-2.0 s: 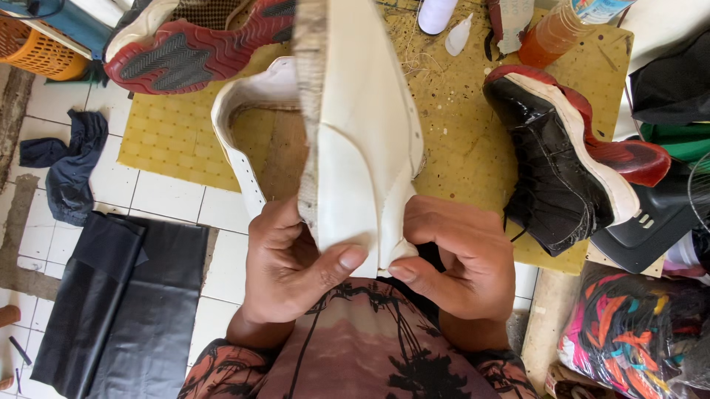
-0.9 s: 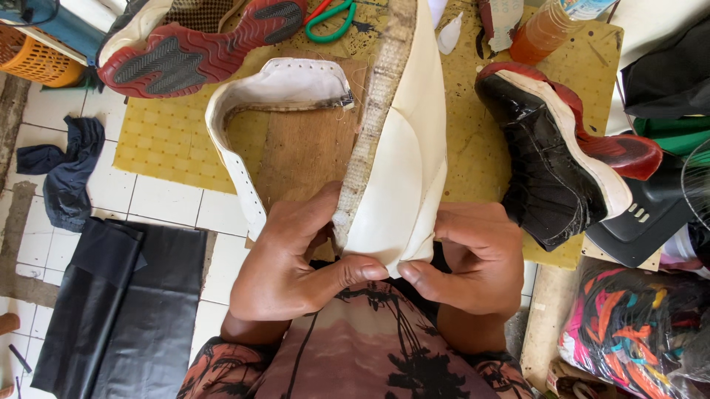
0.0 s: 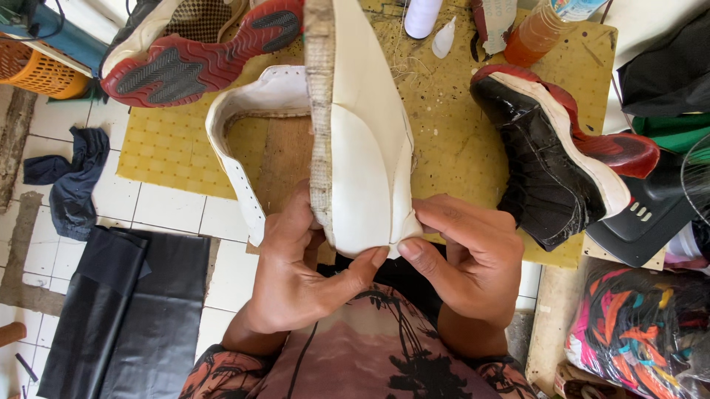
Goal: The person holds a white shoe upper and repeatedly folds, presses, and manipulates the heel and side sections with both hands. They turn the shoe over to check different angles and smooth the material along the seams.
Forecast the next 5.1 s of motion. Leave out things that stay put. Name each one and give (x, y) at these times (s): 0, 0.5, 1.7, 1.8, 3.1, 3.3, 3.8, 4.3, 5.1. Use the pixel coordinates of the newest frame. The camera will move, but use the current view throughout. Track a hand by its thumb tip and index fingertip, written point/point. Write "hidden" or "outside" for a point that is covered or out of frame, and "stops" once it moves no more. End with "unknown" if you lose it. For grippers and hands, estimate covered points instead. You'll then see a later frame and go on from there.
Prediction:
white leather shoe upper: (358, 133) (338, 134) (331, 138) (326, 139) (280, 141) (269, 133) (239, 145) (248, 139) (331, 199)
left hand: (381, 251)/(351, 209) (375, 245)/(336, 222) (375, 248)/(343, 223) (370, 251)/(336, 215) (365, 253)/(304, 202) (356, 244)/(275, 177) (357, 246)/(276, 199) (362, 244)/(284, 194) (354, 238)/(334, 198)
right hand: (402, 245)/(400, 218) (392, 247)/(405, 191) (393, 250)/(397, 199) (392, 259)/(405, 200) (440, 236)/(443, 246) (443, 224)/(445, 219) (389, 229)/(387, 220) (418, 201)/(414, 213) (379, 245)/(373, 158)

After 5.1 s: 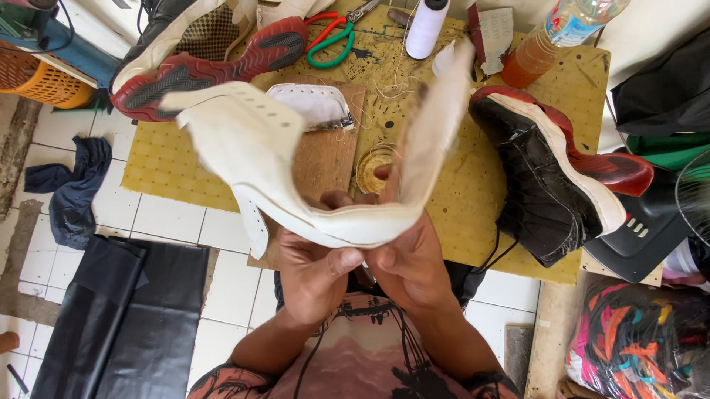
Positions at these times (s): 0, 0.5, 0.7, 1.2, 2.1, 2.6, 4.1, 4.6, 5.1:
white leather shoe upper: (333, 216) (328, 193) (356, 203) (369, 182) (307, 211) (297, 185) (328, 196) (328, 190) (311, 183)
left hand: (355, 256)/(335, 216) (323, 261)/(356, 262) (333, 278)/(360, 288) (381, 261)/(365, 253) (307, 257)/(294, 210) (244, 184)/(277, 143) (281, 171)/(335, 155) (287, 169)/(341, 147) (283, 189)/(317, 158)
right hand: (379, 262)/(374, 176) (446, 246)/(421, 171) (451, 234)/(416, 154) (410, 228)/(435, 214) (375, 289)/(379, 226) (365, 313)/(391, 198) (382, 270)/(370, 256) (393, 285)/(372, 245) (374, 257)/(378, 244)

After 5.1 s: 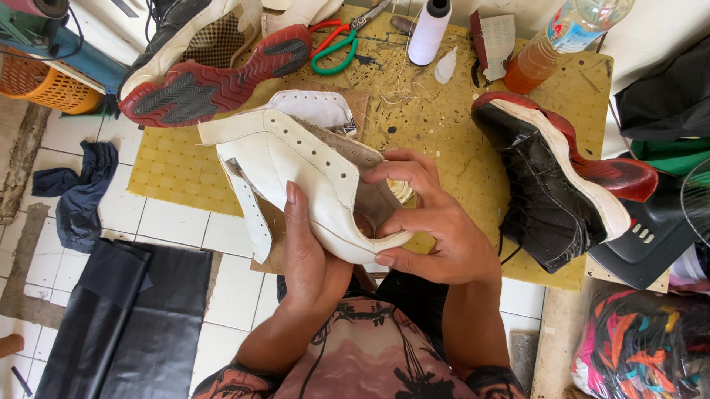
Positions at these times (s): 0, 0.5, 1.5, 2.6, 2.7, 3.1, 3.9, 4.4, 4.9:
white leather shoe upper: (316, 188) (301, 195) (319, 199) (290, 205) (291, 219) (279, 231) (282, 227) (302, 201) (299, 198)
left hand: (289, 194)/(322, 164) (289, 223)/(310, 181) (268, 192)/(333, 171) (255, 244)/(297, 195) (259, 284)/(293, 202) (181, 271)/(236, 186) (191, 247)/(246, 170) (243, 168)/(305, 151) (245, 169)/(298, 147)
right hand: (379, 262)/(383, 249) (376, 271)/(375, 252) (426, 282)/(384, 253) (346, 294)/(410, 181) (333, 287)/(392, 184) (324, 298)/(372, 195) (330, 309)/(361, 207) (380, 266)/(361, 243) (368, 274)/(359, 251)

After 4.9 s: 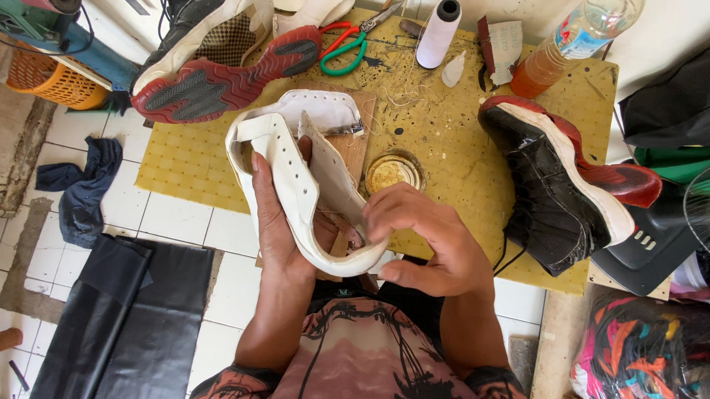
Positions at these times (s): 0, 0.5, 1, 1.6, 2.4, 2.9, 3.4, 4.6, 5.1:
white leather shoe upper: (311, 194) (313, 189) (308, 188) (299, 175) (340, 194) (342, 196) (347, 200) (326, 179) (343, 210)
left hand: (258, 165)/(309, 145) (257, 161)/(295, 139) (254, 163)/(303, 141) (261, 210)/(185, 178) (349, 271)/(347, 258) (362, 276)/(355, 268) (365, 273)/(361, 263) (347, 234)/(338, 234) (363, 230)/(349, 228)
right hand: (380, 269)/(371, 247) (372, 266)/(370, 245) (369, 269)/(371, 256) (370, 269)/(370, 248) (373, 278)/(381, 259) (380, 281)/(374, 253) (388, 274)/(384, 261) (368, 239)/(372, 230) (381, 212)/(375, 208)

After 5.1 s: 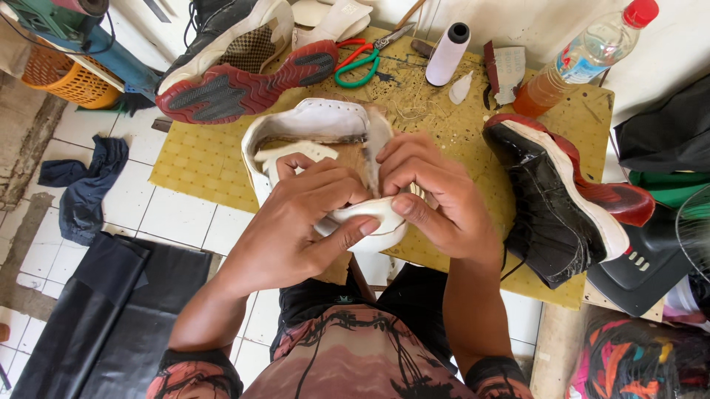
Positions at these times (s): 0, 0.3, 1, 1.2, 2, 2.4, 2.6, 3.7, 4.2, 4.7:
white leather shoe upper: (361, 205) (365, 211) (348, 224) (348, 231) (330, 263) (331, 278) (330, 274) (348, 114) (325, 20) (330, 32)
left hand: (378, 225)/(365, 223) (376, 230)/(363, 228) (362, 290)/(362, 264) (358, 298)/(366, 281) (343, 314)/(363, 313) (336, 341)/(352, 344) (335, 353)/(353, 357) (236, 270)/(207, 227) (216, 233)/(221, 224) (250, 231)/(255, 220)
right hand: (399, 207)/(389, 206) (393, 229)/(397, 198) (377, 287)/(376, 267) (376, 298)/(391, 293) (385, 312)/(389, 329) (376, 344)/(384, 354) (371, 354)/(393, 362) (376, 181)/(398, 167) (329, 47)/(326, 36) (300, 100)/(298, 88)

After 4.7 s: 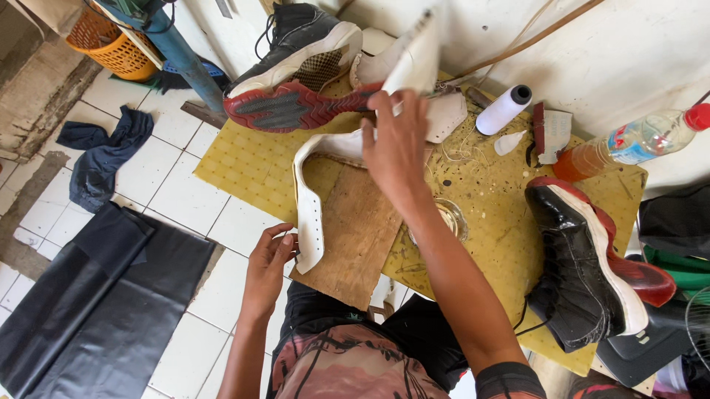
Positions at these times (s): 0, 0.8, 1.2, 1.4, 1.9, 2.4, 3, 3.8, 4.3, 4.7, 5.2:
white leather shoe upper: (416, 78) (440, 93) stops
white leather shoe upper: (316, 161) (311, 189) (361, 207) (381, 211) (429, 205) (412, 204) (402, 218) (415, 211) (434, 217) (438, 225) (436, 226)
left hand: (289, 243)/(293, 232) (249, 232)/(275, 221) (317, 265)/(342, 244) (358, 285)/(369, 250) (415, 332)/(412, 284) (421, 328)/(407, 313) (428, 335)/(418, 318) (439, 319)/(365, 211) (460, 339)/(386, 212) (460, 344)/(388, 204) (463, 342)/(381, 204)
right hand: (368, 131)/(370, 120) (329, 173)/(320, 167) (382, 253)/(385, 234) (403, 273)/(412, 250) (420, 328)/(477, 277) (438, 323)/(484, 271) (447, 326)/(486, 270) (432, 341)/(480, 278) (438, 341)/(490, 293) (443, 347)/(502, 318) (439, 346)/(507, 315)

